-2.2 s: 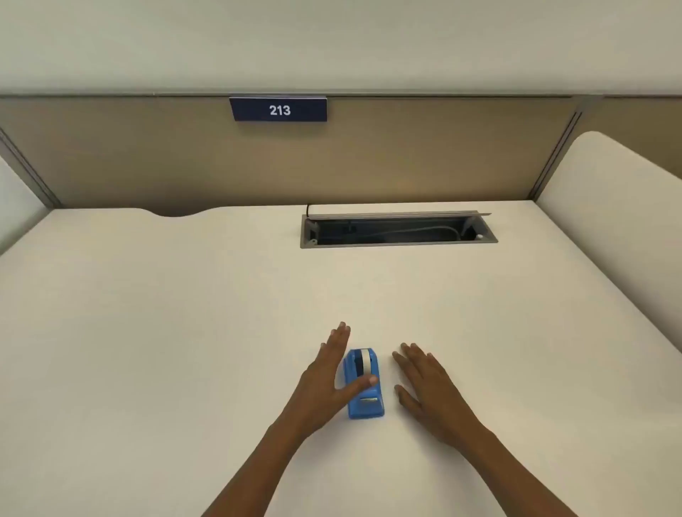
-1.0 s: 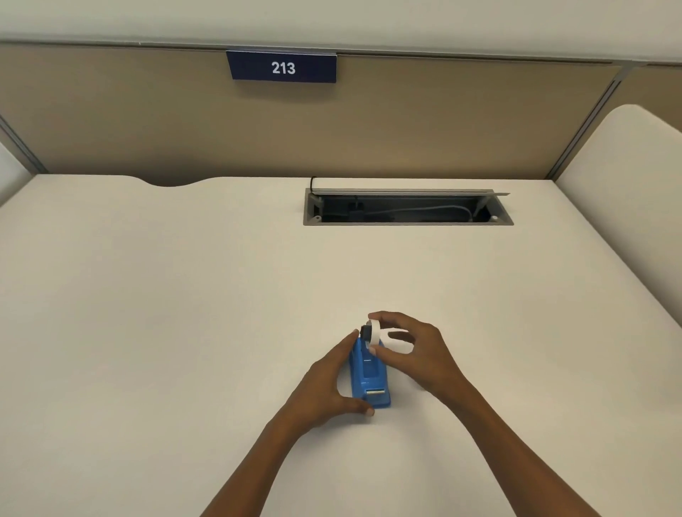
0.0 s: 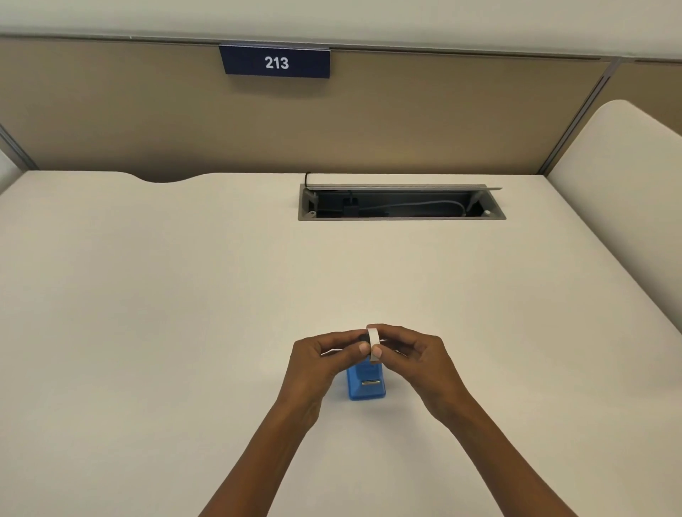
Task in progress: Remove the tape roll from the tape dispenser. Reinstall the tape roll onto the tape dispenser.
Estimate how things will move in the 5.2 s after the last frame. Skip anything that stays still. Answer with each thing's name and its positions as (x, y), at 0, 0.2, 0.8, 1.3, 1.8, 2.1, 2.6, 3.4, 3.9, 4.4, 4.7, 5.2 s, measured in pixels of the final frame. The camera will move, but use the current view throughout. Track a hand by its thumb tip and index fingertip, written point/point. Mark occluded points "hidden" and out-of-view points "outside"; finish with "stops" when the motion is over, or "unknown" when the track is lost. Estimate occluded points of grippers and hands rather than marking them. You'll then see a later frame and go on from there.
small white tape roll: (374, 341) (376, 339) (379, 340) (380, 293) (353, 294) stops
black tape spool hub: (365, 340) (367, 338) (370, 341) (358, 336) (344, 330) (347, 331) (367, 346) (379, 354) (375, 349) (371, 345) stops
larger clear tape roll: hidden hidden hidden (417, 362) (417, 362) (417, 362) (417, 362) (391, 355) (382, 360) (373, 368) (374, 343) (364, 343)
left hand: (370, 346)/(368, 331) (371, 343)/(369, 330) (368, 342)/(370, 331) (354, 339)/(354, 328) (339, 336)/(341, 324) (341, 335)/(343, 324) (360, 349)/(360, 336) (376, 358)/(374, 336) (376, 361)/(378, 346) (372, 370)/(371, 353) (359, 358)/(354, 336) (355, 362)/(345, 325)
right hand: (372, 348)/(367, 327) (373, 347)/(369, 325) (379, 357)/(375, 326) (376, 302)/(381, 281) (349, 306)/(356, 283) (384, 321)/(375, 306) (433, 386)/(406, 357) (390, 379)/(379, 329) (381, 383)/(372, 333) (374, 390)/(365, 345) (371, 362)/(368, 321) (360, 356)/(362, 324)

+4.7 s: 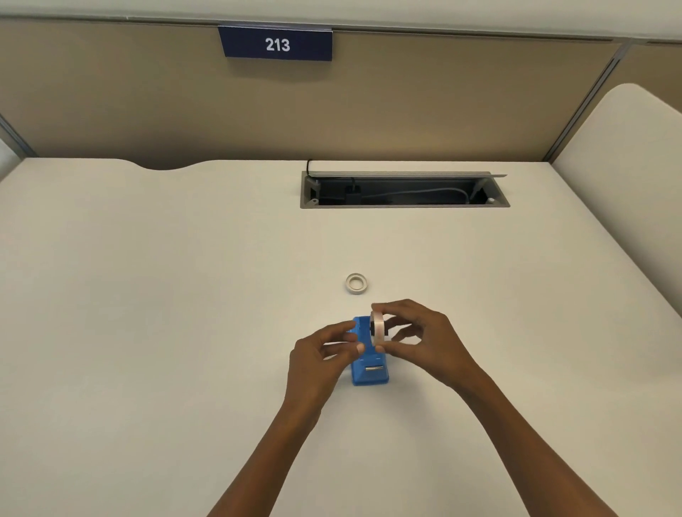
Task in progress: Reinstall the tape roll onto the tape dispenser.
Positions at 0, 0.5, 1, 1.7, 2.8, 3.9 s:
larger clear tape roll: (378, 328) (367, 329) (365, 329) (369, 332) stops
left hand: (364, 344)/(358, 321) (358, 347)/(349, 311) (366, 346)/(360, 311) (366, 340)/(360, 310) (368, 337)/(367, 315) (365, 342)/(365, 313)
right hand: (375, 347)/(371, 308) (364, 342)/(365, 310) (363, 336)/(363, 310) (378, 333)/(375, 323) (383, 332)/(368, 313) (366, 320)/(363, 316)

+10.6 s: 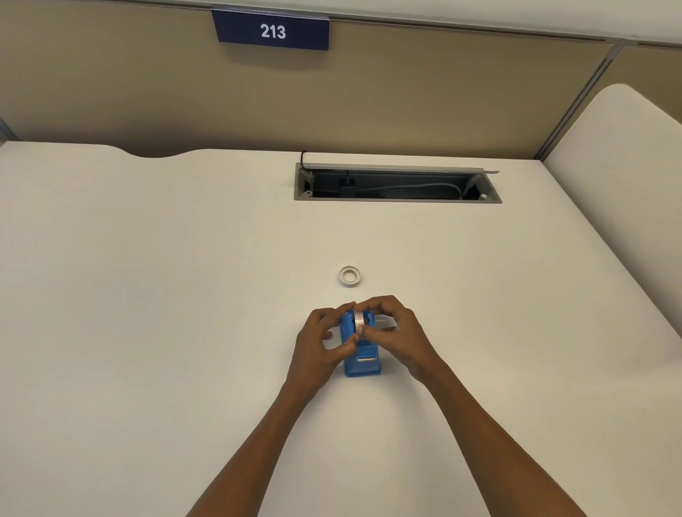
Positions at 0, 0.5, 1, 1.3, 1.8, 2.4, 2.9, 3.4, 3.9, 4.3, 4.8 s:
right hand: (358, 328)/(359, 307) (355, 314)/(358, 311) (357, 305)/(356, 306) (369, 309)/(359, 304) (361, 329)/(361, 308) (357, 323)/(360, 310) (353, 328)/(360, 311) (354, 321)/(358, 315) (359, 322)/(355, 318) (358, 320)/(356, 320) (359, 328)/(358, 322)

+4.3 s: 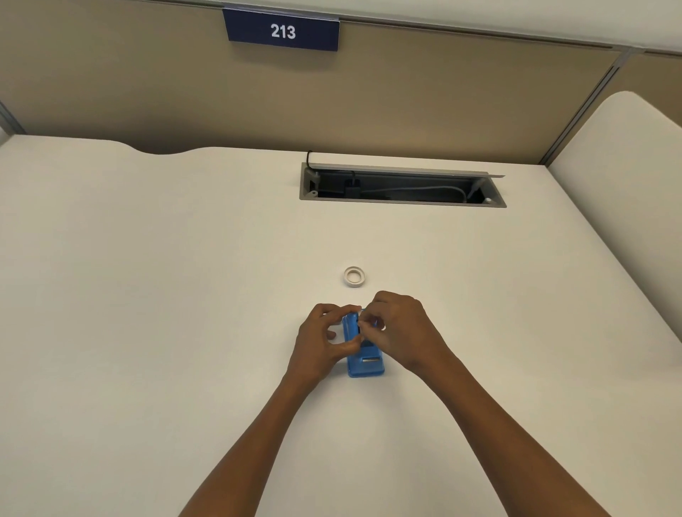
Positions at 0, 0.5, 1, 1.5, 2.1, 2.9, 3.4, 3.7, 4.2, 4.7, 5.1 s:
right hand: (363, 320)/(361, 321) (364, 328)/(362, 322) (366, 326)/(367, 321) (362, 328)/(366, 323) (368, 327)/(367, 321) (366, 324)/(364, 318) (363, 324)/(366, 325) (363, 324)/(362, 322) (362, 321)/(362, 320) (364, 315)/(357, 305) (364, 339)/(369, 319)

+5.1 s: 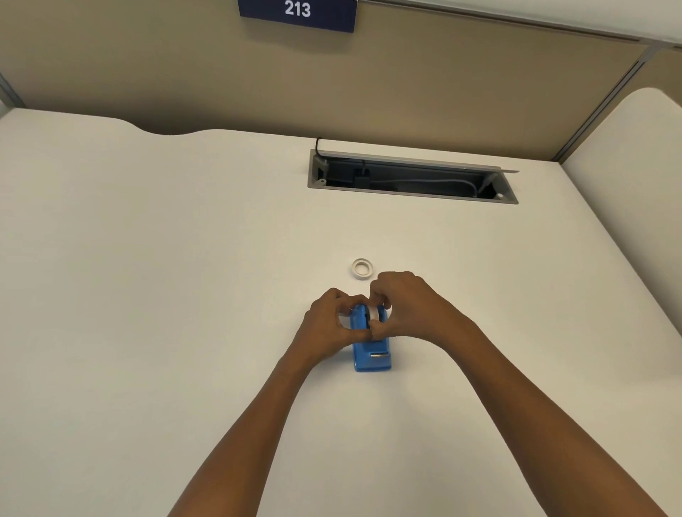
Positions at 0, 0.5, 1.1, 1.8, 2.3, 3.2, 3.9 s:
left hand: (379, 332)/(371, 303) (378, 334)/(367, 302) (382, 334)/(378, 306) (380, 336)/(377, 301) (377, 372)/(363, 301) stops
right hand: (373, 334)/(379, 313) (377, 325)/(376, 310) (374, 324)/(372, 312) (372, 309)/(373, 311) (379, 335)/(380, 337) (388, 353)/(389, 362) (389, 358)/(381, 365)

